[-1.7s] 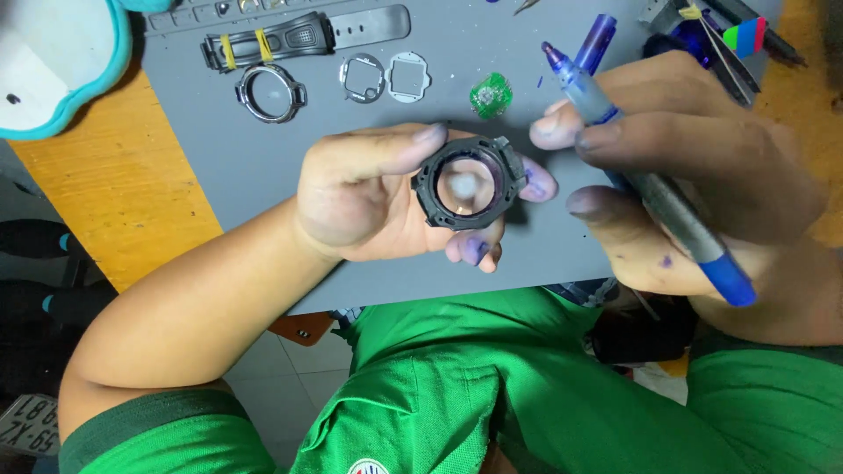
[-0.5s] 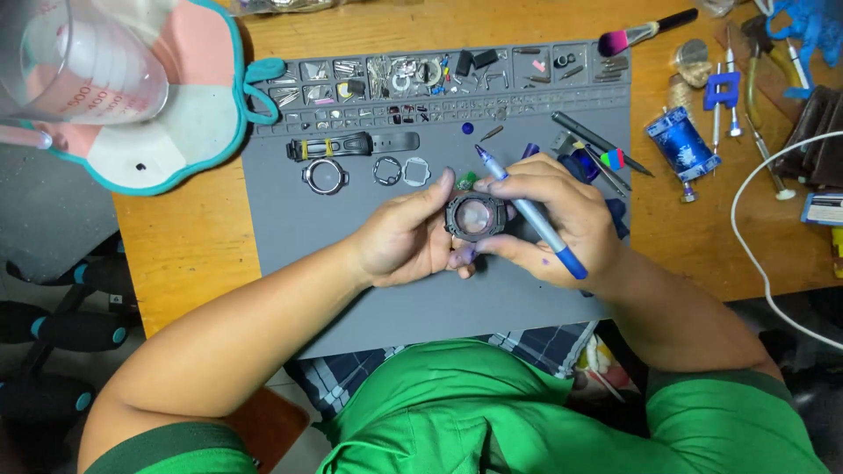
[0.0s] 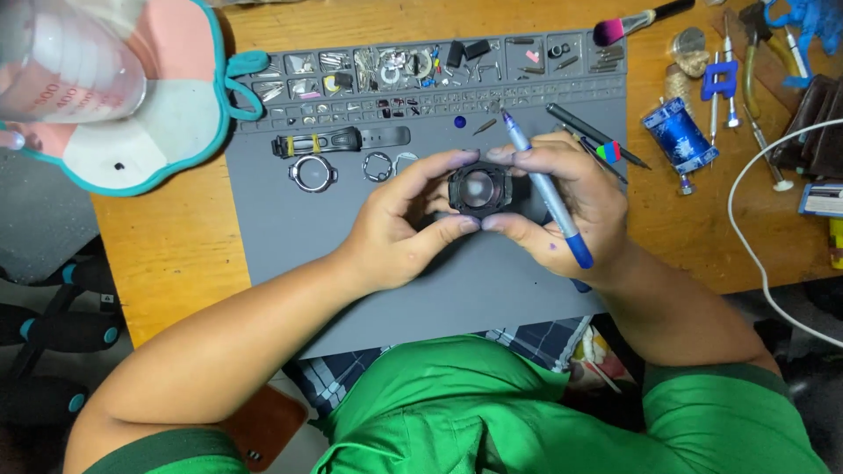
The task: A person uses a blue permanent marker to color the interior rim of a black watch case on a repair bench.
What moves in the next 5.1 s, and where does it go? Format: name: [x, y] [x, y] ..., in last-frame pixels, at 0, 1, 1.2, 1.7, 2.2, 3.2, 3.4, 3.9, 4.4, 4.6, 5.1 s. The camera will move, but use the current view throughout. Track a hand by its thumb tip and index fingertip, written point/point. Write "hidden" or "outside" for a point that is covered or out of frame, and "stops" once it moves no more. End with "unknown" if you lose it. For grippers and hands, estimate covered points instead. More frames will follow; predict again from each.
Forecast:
black watch case: [479, 190] [479, 191] [478, 190] [478, 190] [476, 189] [474, 190] [479, 189] [471, 172] stops
blue permanent marker: [545, 188] [584, 199] [577, 200] [578, 200] [572, 204] [571, 201] [576, 190] [583, 162] [577, 173] [578, 173] [574, 178]
left hand: [472, 225]/[469, 158] [469, 214]/[474, 176] [471, 213]/[476, 176] [471, 213]/[478, 173] [470, 215]/[476, 168] [468, 214]/[480, 170] [471, 216]/[468, 160] [476, 208]/[466, 146] [474, 205]/[466, 150] stops
right hand: [488, 228]/[524, 157] [525, 202]/[531, 184] [521, 202]/[526, 186] [525, 202]/[526, 189] [504, 202]/[511, 187] [511, 209]/[519, 186] [528, 205]/[533, 176] [524, 172]/[524, 156] [514, 174]/[515, 166] stops

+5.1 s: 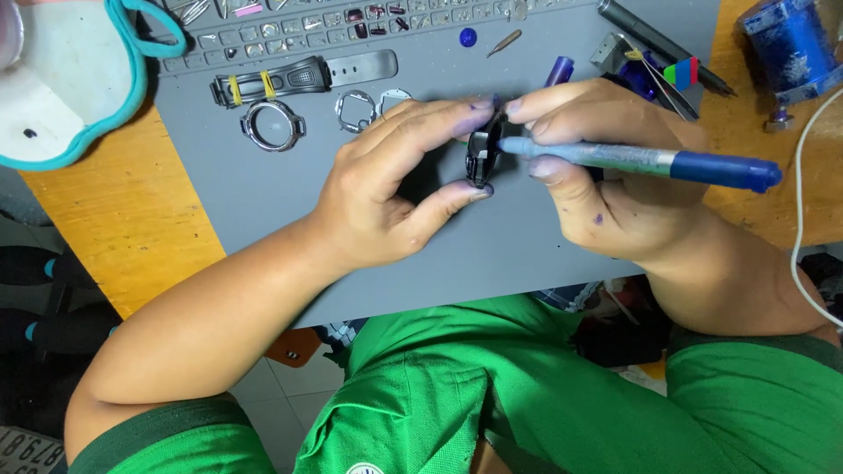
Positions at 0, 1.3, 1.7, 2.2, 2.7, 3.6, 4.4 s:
blue permanent marker: [639, 159] [635, 155] [635, 175] [636, 169] [634, 170] [629, 176] [629, 178]
right hand: [542, 154]/[544, 133] [541, 163]/[548, 129] [528, 166]/[540, 140] [537, 164]/[544, 139] [533, 173]/[548, 137] [526, 179]/[541, 145] [530, 183]/[545, 145]

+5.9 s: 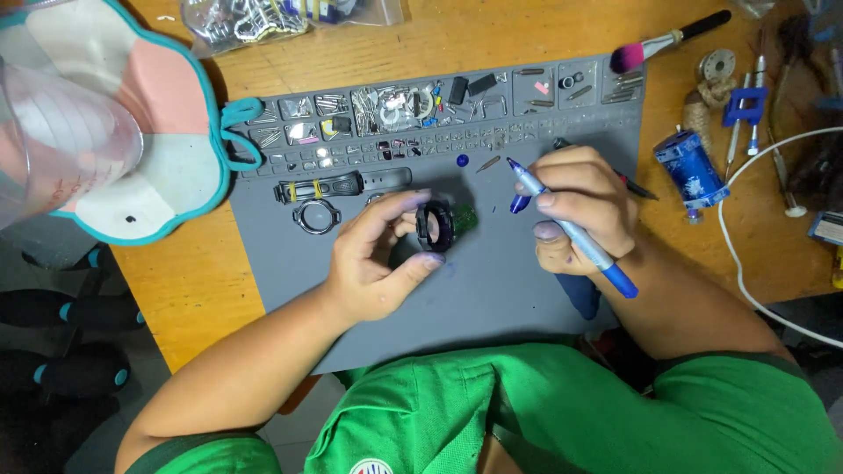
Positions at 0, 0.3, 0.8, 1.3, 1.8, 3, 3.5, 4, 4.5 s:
black watch case: [436, 226] [442, 239] [475, 210] [474, 235] [477, 228] [482, 230] stops
blue permanent marker: [570, 226] [574, 254] [630, 232] [610, 270] [596, 262] [596, 258] [596, 259] [595, 255] [596, 248]
left hand: [437, 264]/[422, 203] [444, 266]/[429, 207] [462, 243]/[470, 168] [460, 268]/[474, 192] [470, 261]/[476, 191] [471, 261]/[480, 192] [474, 258]/[483, 192] stops
right hand: [545, 229]/[544, 205] [545, 243]/[542, 217] [580, 232]/[566, 188] [555, 266]/[550, 235] [531, 246]/[533, 228] [533, 246]/[531, 224] [529, 247]/[528, 225] [529, 243]/[524, 221] [529, 238]/[528, 218]

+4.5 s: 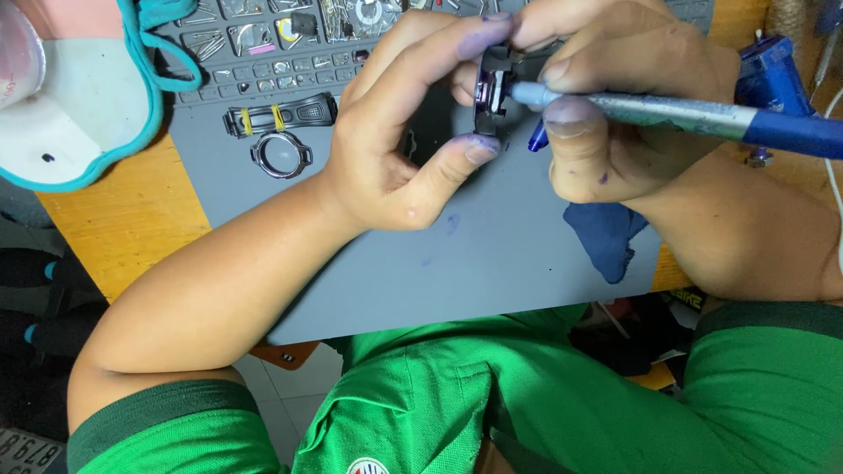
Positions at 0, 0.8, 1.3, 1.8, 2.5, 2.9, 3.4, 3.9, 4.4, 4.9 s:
black watch case: [493, 91] [492, 90] [516, 161] [537, 155] [508, 119] [503, 110] [502, 110] [502, 109] [505, 106] [478, 96]
blue permanent marker: [680, 115] [681, 109] [729, 49] [686, 72] [669, 67] [663, 110] [661, 121] [655, 119] [662, 96] [642, 121]
left hand: [481, 140]/[490, 28] [481, 138]/[494, 25] [486, 200]/[513, 110] [515, 193]/[528, 122] [501, 170]/[492, 76] [495, 168]/[488, 69] [502, 159]/[492, 67] [501, 158]/[492, 67] [490, 155]/[493, 55] [454, 121]/[480, 41]
right hand: [565, 105]/[563, 77] [559, 92]/[561, 70] [655, 21]/[611, 4] [569, 120]/[609, 32] [664, 105]/[551, 50] [598, 128]/[595, 84] [583, 130]/[579, 98] [575, 122]/[576, 89] [608, 114]/[584, 81] [582, 142]/[580, 90]

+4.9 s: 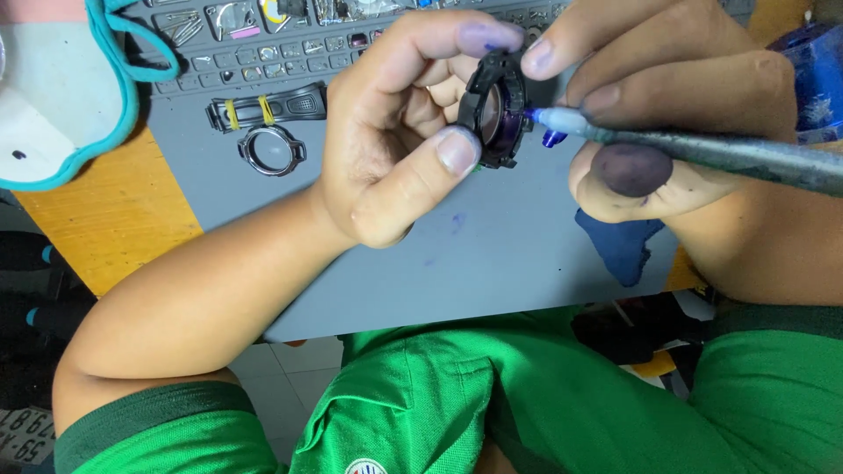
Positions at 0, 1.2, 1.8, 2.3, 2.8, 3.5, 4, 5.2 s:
black watch case: [495, 111] [501, 100] [503, 100] [503, 96] [500, 92] [499, 104] stops
blue permanent marker: [692, 146] [684, 140] [694, 124] [693, 135] [689, 135] [707, 81] [692, 112] [688, 118]
left hand: [467, 142]/[499, 42] [495, 145]/[499, 38] [482, 141]/[503, 37] [487, 129]/[504, 36] [488, 124]/[500, 34] [466, 124]/[506, 36] [478, 132]/[499, 41] [477, 125]/[496, 45]
right hand: [616, 166]/[616, 103] [570, 134]/[571, 87] [606, 133]/[594, 86] [568, 133]/[564, 91] [555, 134]/[550, 98] [688, 101]/[618, 62] [579, 135]/[591, 85] [582, 127]/[583, 83]

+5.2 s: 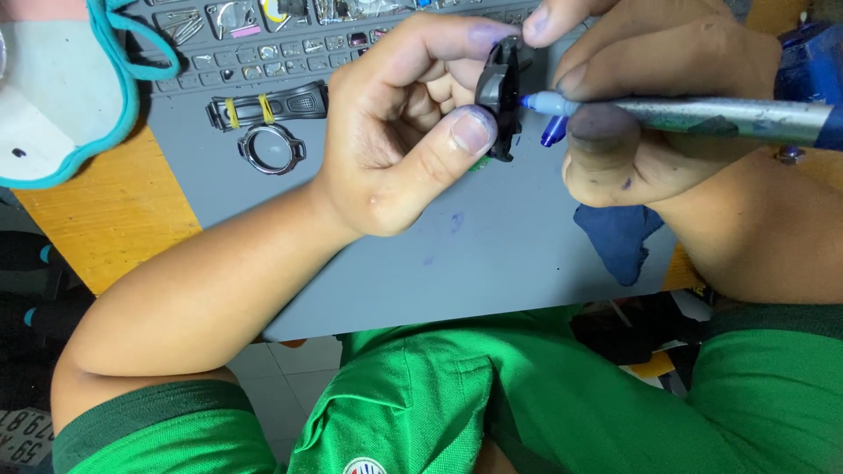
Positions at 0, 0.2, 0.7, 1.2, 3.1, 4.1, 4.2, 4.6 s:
black watch case: [501, 97] [500, 97] [501, 92] [502, 92] [494, 93] [489, 73] [489, 69] [483, 44]
blue permanent marker: [685, 115] [683, 112] [683, 109] [684, 113] [698, 91] [692, 111] [679, 103] [627, 93]
left hand: [478, 122]/[496, 43] [477, 121]/[496, 43] [483, 124]/[494, 40] [481, 125]/[502, 37] [460, 108]/[500, 31] [436, 37]/[509, 9] [429, 30]/[503, 4] [425, 27]/outside
right hand: [581, 124]/[581, 80] [581, 122]/[584, 74] [569, 121]/[574, 73] [564, 124]/[565, 79] [611, 115]/[599, 58] [603, 92]/[620, 36] [601, 85]/[622, 27] [573, 66]/[601, 12]

